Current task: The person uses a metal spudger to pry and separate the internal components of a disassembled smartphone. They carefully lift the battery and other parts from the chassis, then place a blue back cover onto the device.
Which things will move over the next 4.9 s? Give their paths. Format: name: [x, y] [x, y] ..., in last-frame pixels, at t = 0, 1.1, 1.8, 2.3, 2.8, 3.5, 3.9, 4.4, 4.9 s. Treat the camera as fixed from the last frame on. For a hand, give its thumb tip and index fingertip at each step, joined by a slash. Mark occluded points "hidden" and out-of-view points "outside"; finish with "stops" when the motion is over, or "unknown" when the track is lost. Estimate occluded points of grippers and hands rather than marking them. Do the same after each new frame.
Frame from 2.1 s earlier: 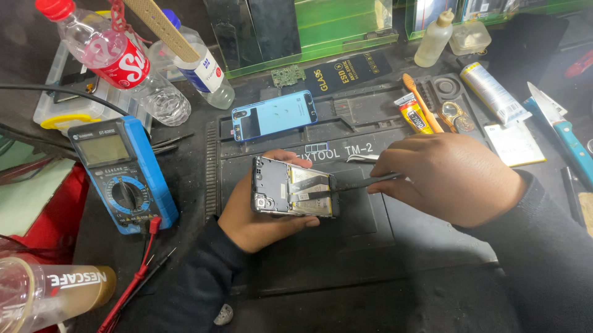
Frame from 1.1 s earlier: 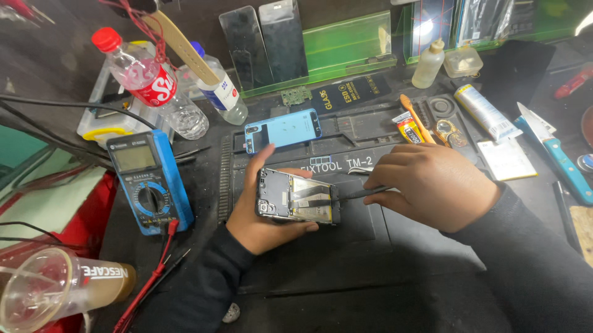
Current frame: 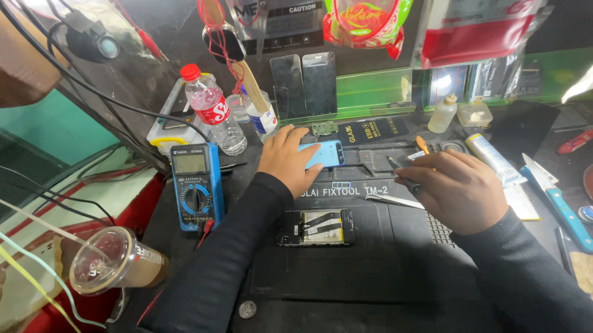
slim gray metal screwdriver-like tool: [403, 176] [420, 159] [381, 193] [374, 197] [378, 197] [398, 174] [382, 183] [360, 203] [358, 205]
left hand: [320, 166]/[317, 148] [318, 153]/[317, 157] [342, 213]/[339, 214] [344, 214]/[340, 212] [343, 211]/[339, 212] [319, 254]/[315, 202] [291, 245]/[303, 204] [288, 245]/[301, 199] [289, 244]/[301, 198]
right hand: [414, 174]/[403, 175] [424, 160]/[404, 167] [369, 207]/[405, 173] [363, 207]/[397, 178] [362, 212]/[402, 174] [392, 178]/[430, 146] [373, 198]/[405, 159] [359, 217]/[369, 179] [359, 218]/[369, 185]

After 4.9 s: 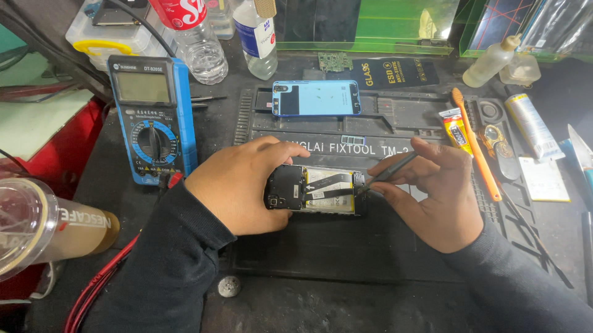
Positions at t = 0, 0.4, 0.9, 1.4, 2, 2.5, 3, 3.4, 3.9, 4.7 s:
opened smartphone with exposed battery: [316, 190] [316, 190] [326, 185] [335, 182] [335, 182] [336, 183] [334, 182] [334, 182] [334, 182] [337, 193]
slim gray metal screwdriver-like tool: [389, 172] [387, 176] [393, 189] [410, 188] [406, 192] [406, 195] [398, 197] [405, 196] [404, 199] [437, 147]
left hand: [289, 213]/[307, 154] [288, 215]/[308, 153] [297, 211]/[315, 137] [306, 210]/[319, 130] [306, 210]/[319, 134] [306, 210]/[316, 128] [305, 210]/[315, 121] [304, 209]/[314, 120] [304, 210]/[313, 120] [328, 192]/[318, 139]
right hand: [382, 186]/[415, 148] [377, 193]/[408, 151] [410, 192]/[430, 183] [419, 195]/[430, 185] [407, 200]/[426, 187] [408, 201]/[434, 192] [411, 196]/[459, 210] [404, 203]/[432, 196] [408, 207]/[412, 198] [465, 149]/[432, 155]

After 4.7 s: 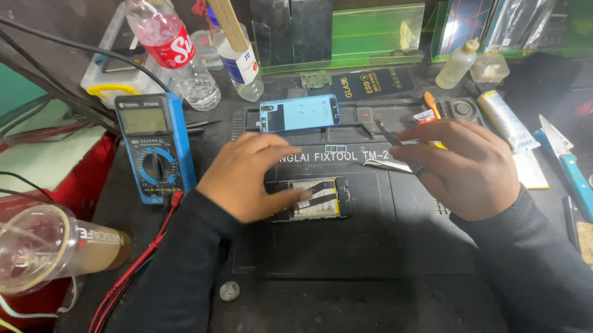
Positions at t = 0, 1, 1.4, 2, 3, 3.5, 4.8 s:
slim gray metal screwdriver-like tool: [400, 148] [410, 137] [408, 163] [398, 178] [395, 166] [413, 141] [360, 165]
left hand: [309, 197]/[299, 150] [325, 161]/[328, 161] [356, 200]/[349, 195] [354, 195]/[342, 194] [350, 191]/[342, 178] [282, 238]/[276, 176] [274, 223]/[272, 181]
right hand: [426, 148]/[396, 155] [400, 150]/[455, 84] [395, 175]/[455, 139] [379, 190]/[427, 177] [379, 179]/[440, 151] [408, 144]/[455, 108] [359, 179]/[377, 143]

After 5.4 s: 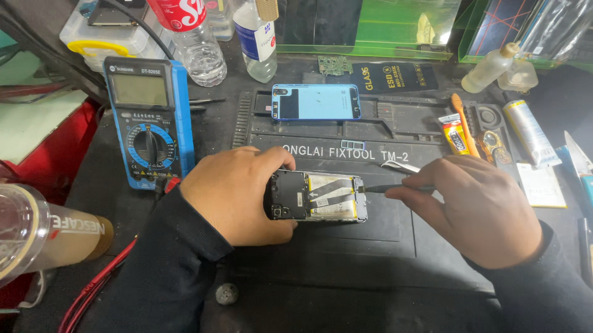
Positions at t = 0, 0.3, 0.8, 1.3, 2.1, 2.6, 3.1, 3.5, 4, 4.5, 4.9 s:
opened smartphone with exposed battery: [317, 196] [323, 193] [327, 190] [328, 190] [327, 190] [325, 192] [319, 196] [336, 204] stops
slim gray metal screwdriver-like tool: [391, 189] [400, 183] [405, 183] [403, 185] [401, 189] [397, 188] [418, 162] [440, 149] [452, 155] stops
left hand: [290, 225]/[288, 172] [301, 220]/[306, 164] [301, 219]/[315, 154] [302, 220]/[319, 152] [302, 218]/[321, 151] [301, 217]/[321, 150] [291, 222]/[302, 171] [333, 190]/[319, 147] [330, 124]/[320, 93] [314, 86]/[310, 100] [301, 92]/[304, 103]
right hand: [394, 198]/[421, 185] [420, 183]/[428, 180] [421, 193]/[425, 172] [413, 191]/[421, 182] [411, 197]/[412, 187] [400, 194]/[411, 192] [427, 167]/[430, 164] [436, 147]/[444, 156] [466, 148]/[449, 156] [463, 150]/[451, 154] [460, 158]/[451, 155]

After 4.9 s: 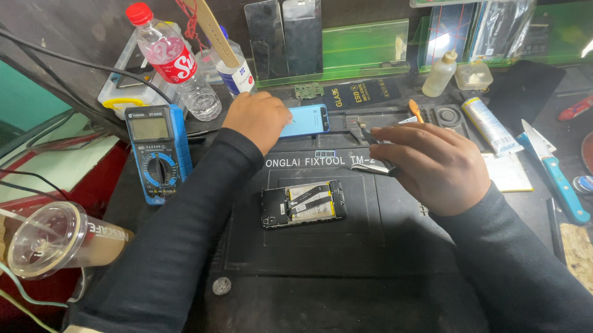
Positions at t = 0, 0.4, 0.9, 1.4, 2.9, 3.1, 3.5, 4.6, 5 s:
slim gray metal screwdriver-like tool: [376, 148] [401, 136] [367, 164] [358, 175] [375, 158] [379, 150] [378, 148] [347, 185] [346, 186]
left hand: [278, 119]/[283, 127] [296, 124]/[291, 125] [316, 182]/[314, 183] [320, 189]/[319, 188] [311, 189]/[309, 157] [296, 179]/[274, 185] [284, 247]/[279, 182] [276, 229]/[268, 196] [276, 229]/[269, 194]
right hand: [387, 153]/[376, 151] [405, 133]/[384, 138] [354, 174]/[400, 139] [348, 183]/[383, 158] [361, 166]/[419, 122] [372, 157]/[418, 119] [367, 157]/[416, 118] [347, 195]/[346, 153] [345, 197]/[342, 157]

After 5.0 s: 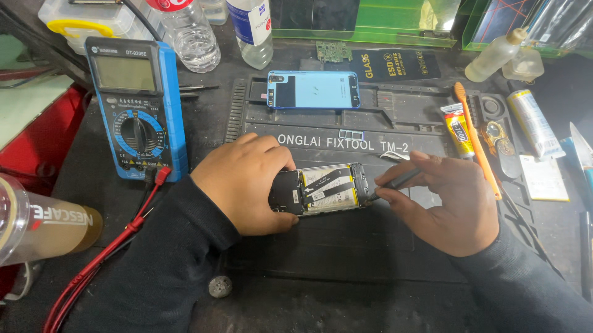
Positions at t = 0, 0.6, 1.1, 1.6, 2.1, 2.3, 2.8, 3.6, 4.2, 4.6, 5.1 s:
slim gray metal screwdriver-like tool: [397, 181] [387, 191] [382, 195] [376, 199] [376, 196] [376, 195] [368, 200] [373, 196] [367, 201] [414, 109] [450, 119]
left hand: [293, 220]/[286, 175] [293, 220]/[287, 172] [293, 221]/[285, 173] [291, 224]/[285, 172] [292, 222]/[285, 171] [293, 225]/[285, 172] [291, 222]/[283, 172] [293, 222]/[285, 170] [302, 227]/[286, 170] [302, 116]/[307, 98] [301, 97]/[318, 86]
right hand: [387, 192]/[406, 146] [378, 201]/[379, 186] [371, 198]/[429, 191] [372, 210]/[411, 196] [371, 203]/[410, 197] [378, 202]/[405, 186] [407, 192]/[392, 194] [391, 193]/[398, 188] [387, 195]/[401, 207] [432, 116]/[415, 101] [445, 114]/[453, 114]

